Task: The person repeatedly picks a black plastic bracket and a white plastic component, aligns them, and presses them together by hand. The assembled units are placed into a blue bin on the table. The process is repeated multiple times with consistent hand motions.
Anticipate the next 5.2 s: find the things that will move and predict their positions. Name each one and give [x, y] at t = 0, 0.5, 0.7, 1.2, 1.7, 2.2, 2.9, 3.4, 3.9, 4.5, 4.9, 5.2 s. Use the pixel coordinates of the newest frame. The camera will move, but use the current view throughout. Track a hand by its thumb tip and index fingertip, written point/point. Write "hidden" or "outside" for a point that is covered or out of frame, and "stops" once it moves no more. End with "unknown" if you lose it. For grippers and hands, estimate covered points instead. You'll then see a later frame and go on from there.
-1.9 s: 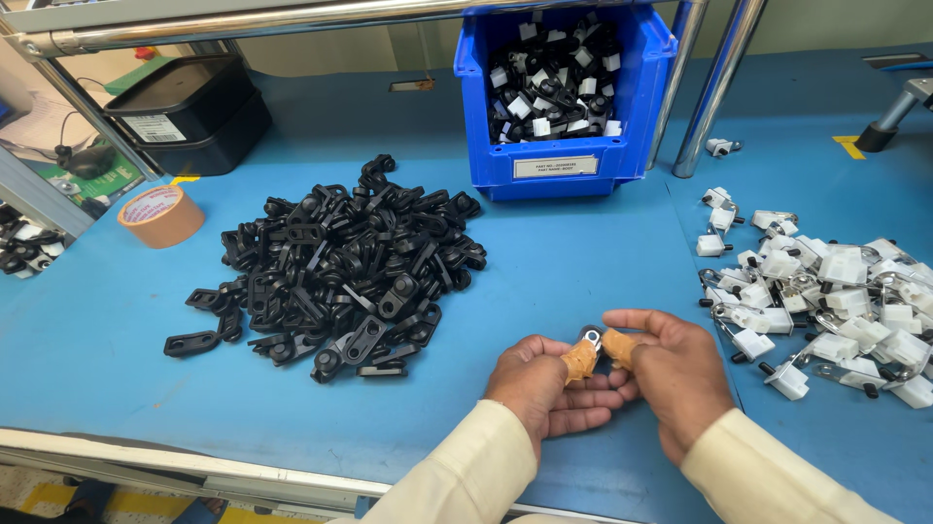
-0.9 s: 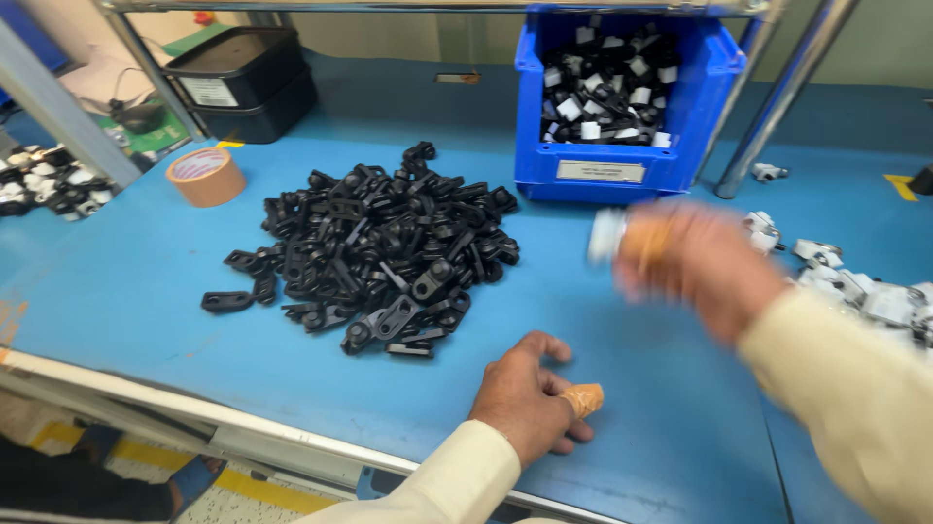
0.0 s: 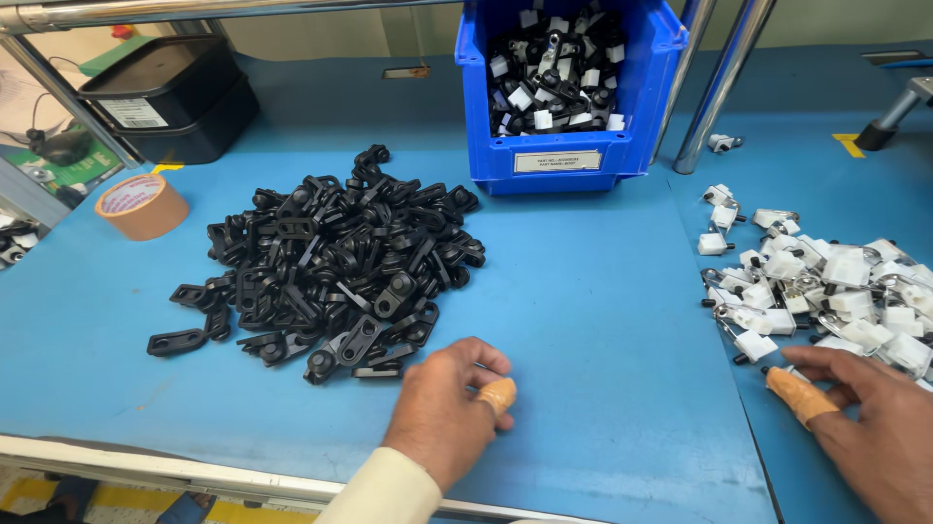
white plastic component with metal tab: [795, 376] [778, 382] [682, 378] [646, 348] [629, 332] [623, 336] [623, 331] [611, 339] [605, 349] [598, 342] [591, 330] [589, 329]
black plastic bracket: hidden hidden hidden [420, 285] [574, 343] [604, 357] [613, 363] [599, 352] [592, 349] [584, 346] [578, 344] [576, 340]
left hand: [507, 389]/[504, 380] [405, 318]/[390, 297] [407, 308]/[379, 265] [422, 264]/[418, 252] [550, 343]/[566, 320] [594, 370]/[579, 328] [600, 357]/[578, 367] [580, 363]/[577, 377] [568, 353]/[577, 365] [578, 341]/[566, 344] [580, 372]/[579, 372] [566, 364]/[575, 362]
right hand: [808, 409]/[791, 349] [775, 417]/[777, 355] [690, 409]/[682, 367] [650, 365]/[640, 328] [620, 340]/[628, 308] [627, 348]/[626, 323] [627, 346]/[621, 324] [615, 360]/[612, 318] [610, 367]/[608, 337] [591, 357]/[587, 324] [619, 350]/[584, 321] [595, 328]/[579, 321]

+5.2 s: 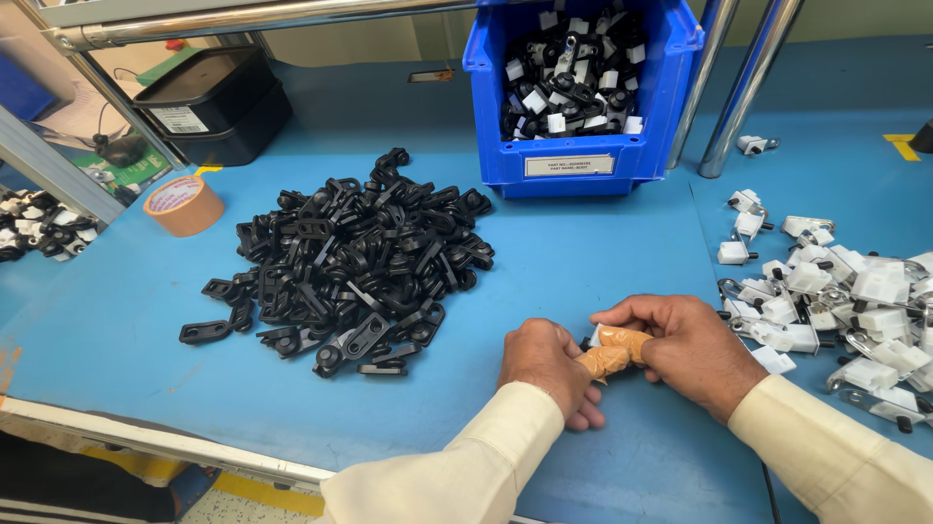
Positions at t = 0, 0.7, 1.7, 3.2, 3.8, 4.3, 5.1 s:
white plastic component with metal tab: [598, 336] [602, 331] [595, 350] [596, 353] [601, 351] [600, 360] [623, 339]
black plastic bracket: [586, 346] [598, 361] [590, 352] [595, 349] [597, 346] [597, 355] [622, 345]
left hand: [575, 370]/[584, 368] [574, 355]/[586, 369] [614, 375]/[593, 340] [599, 386]/[595, 334] [598, 384]/[593, 341] [602, 382]/[595, 344] [602, 360]/[618, 350]
right hand: [606, 335]/[592, 327] [606, 345]/[603, 321] [609, 329]/[608, 332] [633, 360]/[618, 356] [652, 373]/[629, 351] [634, 368]/[625, 369] [652, 358]/[637, 355]

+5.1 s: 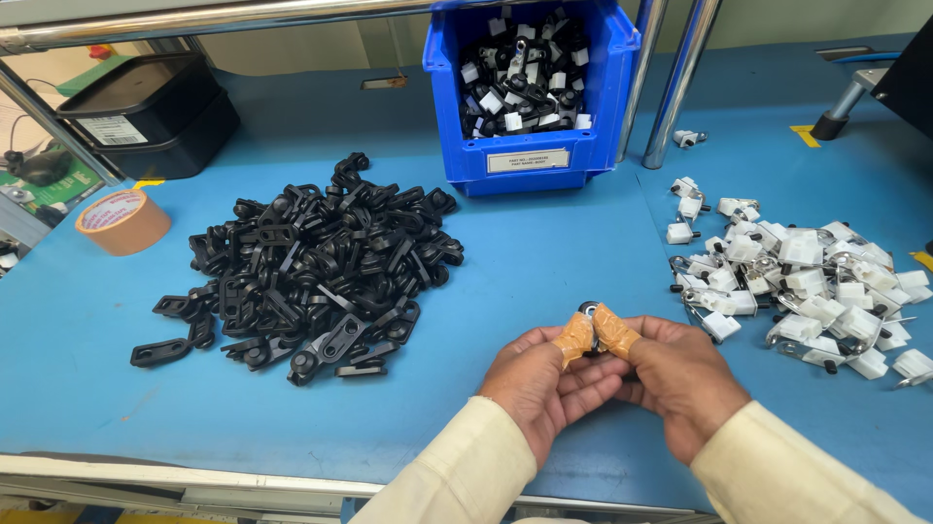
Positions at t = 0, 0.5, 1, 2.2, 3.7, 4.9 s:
white plastic component with metal tab: [590, 323] [585, 327] [595, 336] [603, 345] [573, 315] hidden
black plastic bracket: [590, 329] [585, 332] [595, 333] [601, 341] [564, 319] hidden
left hand: [573, 344]/[587, 333] [577, 338]/[579, 339] [583, 361]/[579, 349] [595, 355]/[589, 350] [566, 385]/[551, 347] [439, 377]/[437, 364]
right hand: [618, 338]/[604, 338] [624, 312]/[604, 334] [639, 327]/[614, 326] [621, 339]/[607, 322] [598, 294]/[578, 284] [675, 207]/[682, 185]

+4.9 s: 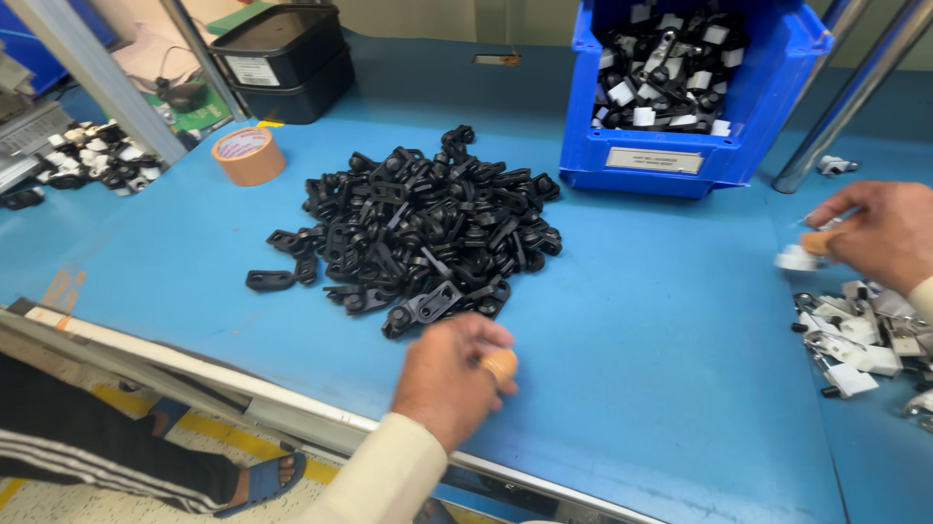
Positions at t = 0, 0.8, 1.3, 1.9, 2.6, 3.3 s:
white plastic component with black tip: [797, 258] [671, 338] [697, 335] [702, 351] [709, 351] [669, 367]
black plastic bracket: hidden [501, 225] [571, 254] [596, 342] [662, 377] [651, 387]
left hand: [510, 360]/[509, 346] [489, 236]/[491, 210] [547, 240]/[556, 229] [592, 349]/[598, 321] [663, 363]/[640, 354] [631, 370]/[630, 384]
right hand: [791, 239]/[806, 217] [676, 359]/[669, 319] [699, 358]/[699, 318] [692, 368]/[706, 329] [711, 373]/[709, 344] [679, 398]/[681, 343]

